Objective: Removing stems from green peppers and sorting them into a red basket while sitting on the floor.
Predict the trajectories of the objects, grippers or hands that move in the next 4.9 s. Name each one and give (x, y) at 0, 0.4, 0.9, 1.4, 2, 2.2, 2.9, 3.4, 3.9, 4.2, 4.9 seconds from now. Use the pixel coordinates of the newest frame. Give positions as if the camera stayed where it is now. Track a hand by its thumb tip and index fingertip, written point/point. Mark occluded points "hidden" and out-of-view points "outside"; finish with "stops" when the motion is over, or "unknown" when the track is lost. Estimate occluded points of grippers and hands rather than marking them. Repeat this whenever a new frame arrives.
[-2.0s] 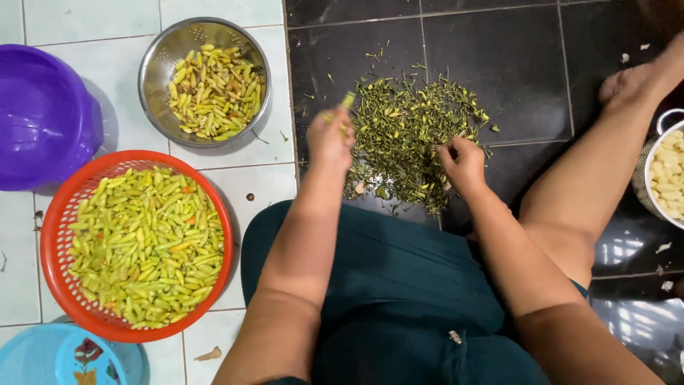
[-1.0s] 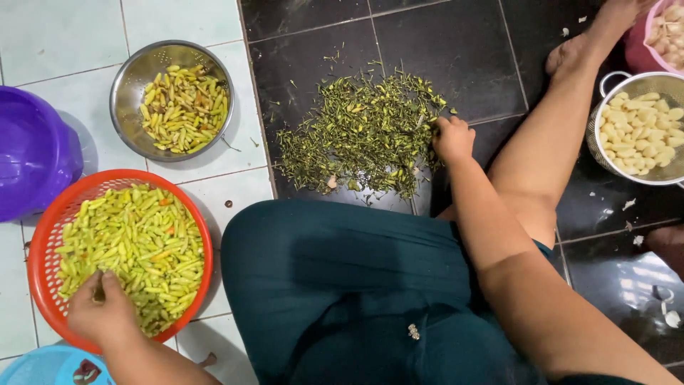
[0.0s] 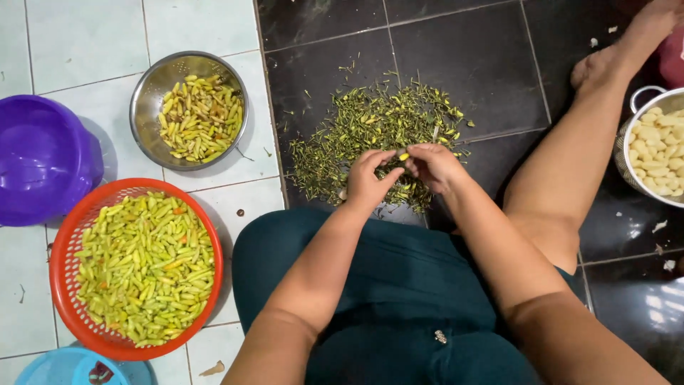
small green pepper: (404, 156) (385, 157) hidden hidden hidden hidden hidden hidden hidden hidden hidden
left hand: (402, 168)/(394, 152) (384, 158)/(380, 155) (385, 163)/(374, 156) (386, 165)/(382, 160) (391, 168)/(386, 162) (391, 168)/(387, 163) (392, 172)/(391, 167) (390, 174)/(388, 171) (387, 171)/(387, 168) (391, 175)/(392, 173) (379, 162)/(382, 158)
right hand: (410, 145)/(408, 150) (434, 140)/(435, 137) (436, 154)/(443, 146) (432, 155)/(436, 146) (399, 158)/(405, 162) (399, 159)/(404, 163) (406, 157)/(408, 159) (395, 168)/(398, 168) (397, 164)/(399, 164) (409, 167)/(408, 158) (421, 184)/(413, 166)

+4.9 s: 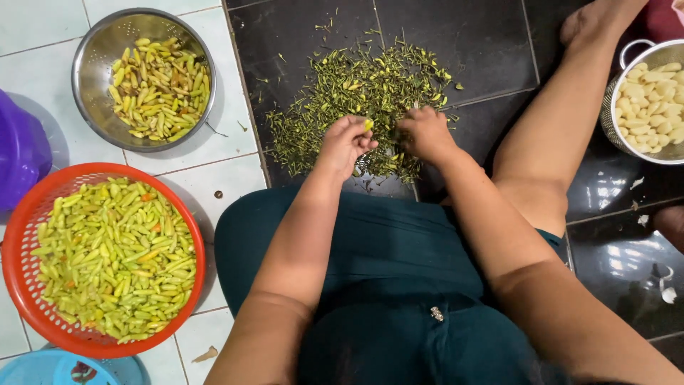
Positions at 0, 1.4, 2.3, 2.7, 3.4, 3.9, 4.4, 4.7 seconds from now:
small green pepper: hidden (390, 129) (366, 138) (365, 136) (366, 139) hidden hidden hidden
small green pepper: hidden hidden hidden hidden (401, 135) (393, 135) (387, 130) (373, 123)
left hand: (364, 122)/(367, 118) (380, 133)/(384, 130) (385, 136)/(383, 138) (365, 118)/(375, 125) (371, 121)/(374, 127) (387, 135)/(389, 134) (385, 132)/(385, 133) (370, 122)/(371, 123)
right hand: (407, 146)/(398, 128) (394, 124)/(398, 123) (405, 122)/(410, 112) (415, 132)/(417, 128) (407, 140)/(405, 136) (398, 140)/(398, 136) (395, 131)/(400, 134) (406, 120)/(413, 122)

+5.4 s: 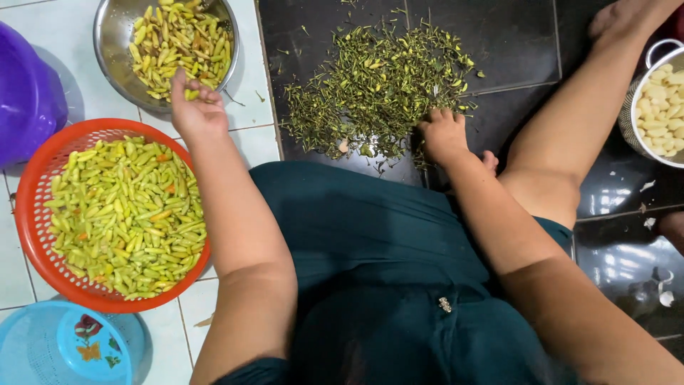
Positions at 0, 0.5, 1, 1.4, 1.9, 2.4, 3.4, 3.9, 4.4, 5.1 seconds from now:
small green pepper: hidden hidden (418, 119) (401, 135) (399, 132) (364, 101) hidden hidden hidden hidden
small bunch of green peppers: hidden hidden hidden hidden hidden hidden hidden hidden (310, 106) (358, 106)
left hand: (177, 77)/(179, 68) (352, 113)/(356, 115) (375, 127)/(373, 128) (403, 137)/(397, 130) (398, 136)/(397, 136) (360, 102)/(362, 100) (380, 98)/(378, 97) (163, 53)/(176, 63) (304, 78)/(309, 73) (378, 107)/(377, 107)
right hand: (430, 138)/(420, 124) (421, 142)/(419, 129) (425, 125)/(426, 121) (411, 138)/(412, 135) (409, 128)/(413, 131) (388, 65)/(387, 62) (396, 96)/(400, 99) (417, 103)/(421, 105) (381, 57)/(380, 51) (384, 114)/(389, 109)

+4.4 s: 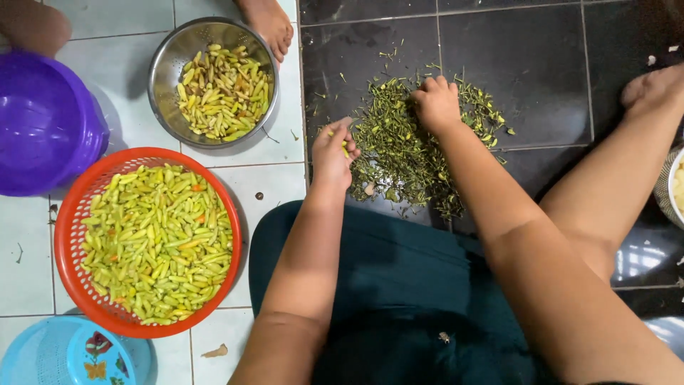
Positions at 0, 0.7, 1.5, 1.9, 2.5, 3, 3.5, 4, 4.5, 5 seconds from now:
small bunch of green peppers: (345, 151) (391, 152) (383, 161) (386, 157) (421, 177) (414, 175) (414, 172) (416, 185) (421, 174) (424, 189)
left hand: (342, 125)/(346, 121) (411, 155)/(410, 154) (393, 140)/(395, 143) (389, 142)/(392, 141) (437, 174)/(434, 175) (429, 169)/(429, 171) (420, 164)/(420, 164) (423, 165)/(424, 161) (437, 173)/(437, 170) (438, 167)/(440, 169)
right hand: (415, 104)/(414, 99) (416, 162)/(421, 157) (491, 134)/(494, 130) (489, 141)/(495, 138) (447, 182)/(448, 177) (442, 173)/(447, 173) (489, 150)/(499, 145) (487, 160)/(491, 156) (464, 155)/(469, 153) (474, 148)/(476, 148)

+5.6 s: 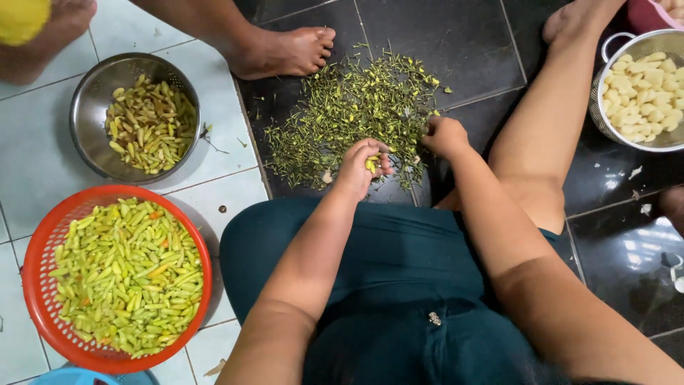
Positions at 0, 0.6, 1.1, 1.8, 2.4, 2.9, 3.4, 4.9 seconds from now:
small bunch of green peppers: (371, 164) (372, 165) (365, 153) (358, 154) (361, 150) (361, 149) (364, 151) hidden
left hand: (378, 146)/(386, 145) (382, 146)/(382, 148) (382, 145)/(381, 148) (357, 136)/(360, 136) (377, 143)/(375, 141) (378, 144)/(377, 144) (380, 149)/(378, 149) (390, 152)/(388, 151)
right hand: (424, 140)/(429, 135) (386, 149)/(387, 137) (387, 143)/(390, 142) (392, 150)/(393, 138) (382, 149)/(386, 142) (381, 138)/(383, 139) (386, 134)/(390, 134) (397, 155)/(402, 158)

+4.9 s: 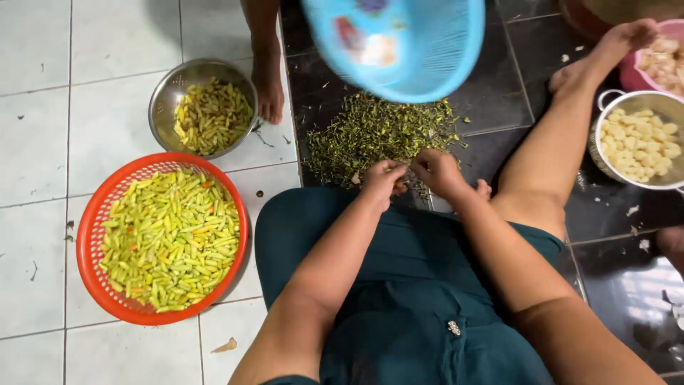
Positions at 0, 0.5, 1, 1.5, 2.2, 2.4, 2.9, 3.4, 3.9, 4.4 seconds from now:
small bunch of green peppers: hidden (373, 189) (368, 184) (348, 182) (323, 179) (327, 178) (323, 172) (326, 169) (351, 166) (351, 174)
pile of pepper stems and peppers: (383, 137) (383, 137) (383, 137) (383, 137) (383, 137) (379, 151) (381, 149) (369, 149) stops
left hand: (406, 166)/(404, 168) (374, 169)/(371, 170) (365, 169)/(364, 162) (385, 186)/(389, 179) (319, 165)/(321, 161) (323, 164)/(324, 160) (317, 159)/(318, 156) (320, 154)/(322, 152) (366, 162)/(364, 164) (368, 170)/(366, 172)
right hand: (413, 166)/(418, 168) (446, 163)/(457, 160) (534, 253)/(557, 222) (545, 167)/(553, 160) (409, 174)/(411, 168) (364, 191)/(356, 163) (385, 214)/(386, 199) (375, 174)/(370, 163) (379, 160)/(382, 161) (380, 157)/(390, 158)

